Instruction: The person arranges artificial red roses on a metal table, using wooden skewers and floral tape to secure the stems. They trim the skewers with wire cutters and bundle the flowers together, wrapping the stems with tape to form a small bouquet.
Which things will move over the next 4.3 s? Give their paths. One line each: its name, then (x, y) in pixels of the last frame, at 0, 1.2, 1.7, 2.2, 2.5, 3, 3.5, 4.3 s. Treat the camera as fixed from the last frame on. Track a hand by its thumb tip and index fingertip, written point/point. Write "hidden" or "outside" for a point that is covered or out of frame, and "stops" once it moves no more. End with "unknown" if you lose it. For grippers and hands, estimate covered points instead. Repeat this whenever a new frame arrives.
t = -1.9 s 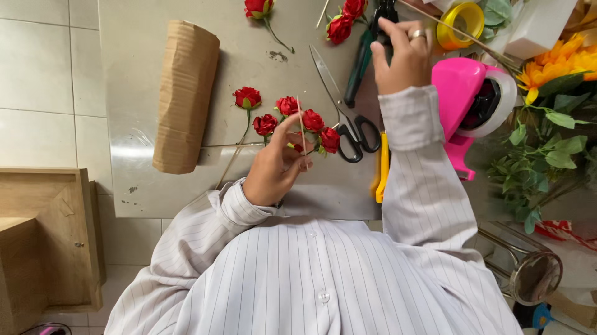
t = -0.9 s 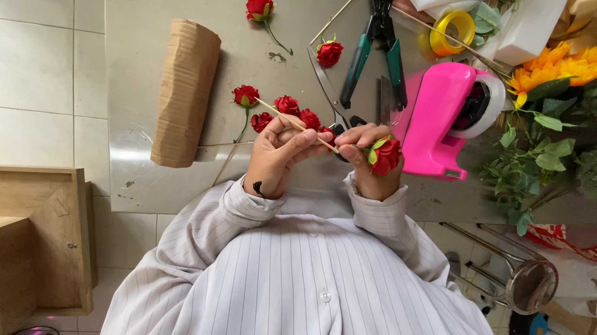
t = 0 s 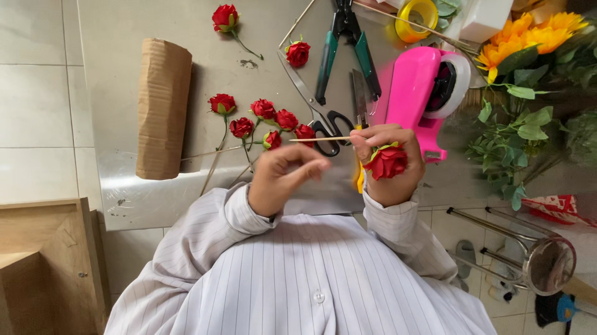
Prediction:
red artificial rose: (386, 161) (421, 157) (434, 143) (387, 114) (390, 115) (397, 120) (399, 121) (412, 132)
wooden skewer: (325, 140) (391, 187) (390, 165) (368, 153) (372, 152) (378, 156) (380, 157) (386, 161)
left hand: (329, 166)/(328, 163) (402, 192)/(402, 185) (393, 172)/(388, 168) (371, 155)/(367, 151) (373, 155)/(368, 150) (380, 159)/(375, 155) (381, 160)/(378, 157) (389, 165)/(388, 160)
right hand: (349, 136)/(370, 144) (396, 171)/(395, 178) (405, 158)/(398, 154) (435, 129)/(431, 135) (445, 142)/(442, 150) (414, 166)/(404, 168) (380, 183)/(371, 192) (396, 158)/(400, 154)

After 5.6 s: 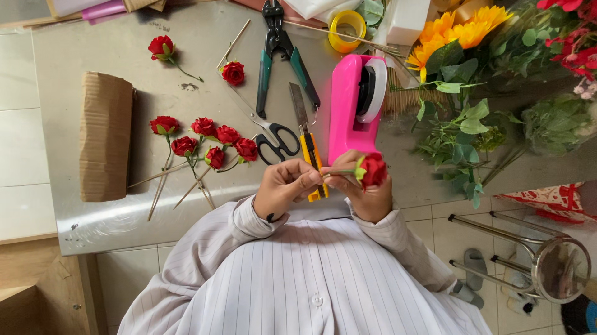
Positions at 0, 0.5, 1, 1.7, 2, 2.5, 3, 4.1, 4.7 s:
red artificial rose: (371, 170) (353, 131) (373, 150) (366, 159) (394, 180) (341, 144) (176, 117) hidden (189, 106)
red artificial rose with long stem: (161, 48) (161, 48) (161, 48) (161, 48) (161, 48) hidden hidden (193, 41) (120, 59)
wooden skewer: (323, 173) (325, 174) (334, 177) (331, 187) (325, 200) (290, 197) (171, 161) hidden hidden
wooden skewer: hidden hidden hidden hidden hidden hidden hidden (219, 162) (216, 130)
left hand: (318, 172)/(320, 180) (324, 171)/(326, 180) (336, 183)/(331, 175) (333, 194)/(329, 185) (329, 203)/(330, 199) (289, 202)/(293, 198) (172, 177)/(168, 173) (212, 74)/(199, 71) (186, 106)/(188, 96)
right hand: (326, 178)/(327, 173) (336, 174)/(337, 170) (347, 169)/(349, 174) (336, 174)/(345, 173) (328, 194)/(340, 190) (290, 187)/(291, 184) (224, 149)/(229, 153) (225, 151)/(218, 157) (221, 132)/(218, 124)

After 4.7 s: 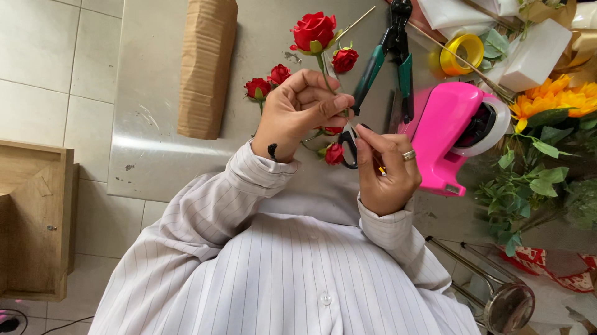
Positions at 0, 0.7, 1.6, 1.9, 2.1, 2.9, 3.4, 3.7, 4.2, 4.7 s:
red artificial rose with long stem: (313, 33) (310, 43) (335, 57) (379, 64) (399, 92) (436, 129) (457, 140) (464, 155) (458, 137) (478, 190)
wooden skewer: (354, 132) (359, 134) (364, 141) (360, 149) (362, 130) (373, 150) (384, 166) (388, 172) (392, 172) (393, 181)
left hand: (344, 101)/(337, 87) (347, 104)/(339, 92) (365, 131)/(359, 84) (373, 137)/(377, 117) (369, 137)/(375, 121) (375, 152)/(379, 146) (383, 164)/(393, 147) (387, 170)/(400, 148) (392, 174)/(400, 168) (394, 181)/(400, 183)
right hand: (358, 136)/(359, 126) (364, 136)/(364, 128) (365, 142)/(364, 138) (360, 152)/(354, 150) (349, 162)/(350, 150) (460, 196)/(456, 201) (387, 204)/(377, 204) (397, 175)/(397, 176) (399, 172)/(401, 174) (404, 181)/(425, 165)

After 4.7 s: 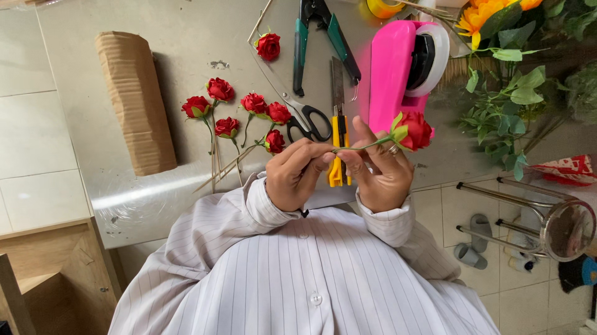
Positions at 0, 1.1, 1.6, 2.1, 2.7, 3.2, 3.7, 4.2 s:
red artificial rose with long stem: (410, 131) (410, 118) (435, 180) (353, 131) (441, 150) (420, 146) (363, 98) (354, 87)
wooden skewer: (331, 152) (337, 163) (337, 165) (338, 165) (335, 166) (339, 158) (330, 140) (336, 143)
left hand: (332, 151)/(338, 151) (337, 160)/(346, 161) (332, 165)/(337, 161) (341, 168)/(337, 162) (333, 165)/(337, 174) (338, 168)/(337, 143) (331, 151)/(331, 138) (337, 154)/(336, 140)
right hand: (344, 147)/(354, 125) (348, 161)/(346, 152) (352, 164)/(347, 157) (355, 164)/(358, 162) (340, 167)/(337, 158) (332, 159)/(348, 161) (421, 102)/(418, 111) (421, 147)/(408, 145)

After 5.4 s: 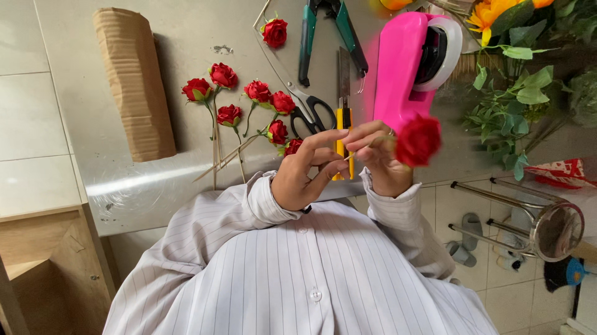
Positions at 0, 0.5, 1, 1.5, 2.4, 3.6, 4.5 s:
red artificial rose with long stem: (417, 140) (417, 104) (352, 115) (441, 156) (305, 119) (246, 69) (224, 77)
wooden skewer: (345, 159) (343, 158) (346, 160) (353, 157) (325, 143) (286, 138) (241, 157)
left hand: (342, 163)/(342, 131) (338, 155)/(344, 154) (338, 159)/(343, 156) (339, 167)/(351, 142) (321, 136)/(319, 123) (264, 96)/(263, 97) (232, 107)/(224, 110)
right hand: (363, 154)/(352, 150) (352, 155)/(346, 148) (352, 160)/(353, 152) (343, 159)/(362, 161) (327, 147)/(331, 142) (298, 136)/(308, 101) (279, 4)/outside

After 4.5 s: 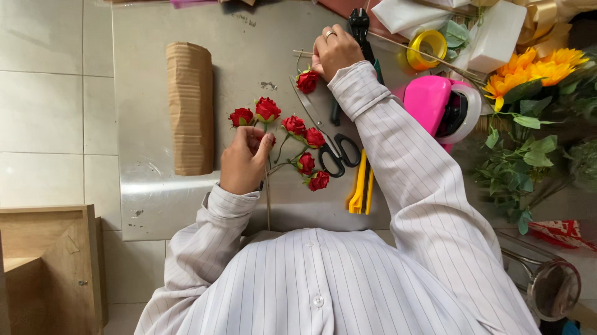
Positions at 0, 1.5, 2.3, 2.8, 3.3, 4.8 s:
red artificial rose with long stem: (267, 110) (248, 116) stops
red artificial rose with short stem: (307, 82) (363, 134) (338, 170) (395, 153) (350, 121) (390, 131)
wooden skewer: (269, 181) (243, 183) stops
wooden skewer: (309, 53) (501, 156) (397, 181) (375, 194) (366, 160) (384, 159)
left hand: (270, 136)/(261, 137) (380, 160)/(376, 155) (371, 169)/(365, 158) (374, 172)/(373, 166) (362, 154)/(362, 154) (368, 157)/(371, 152)
right hand: (320, 53)/(321, 49) (445, 153)/(444, 147) (378, 175)/(375, 169) (370, 173)/(359, 170) (439, 156)/(448, 155) (434, 194)/(427, 200)

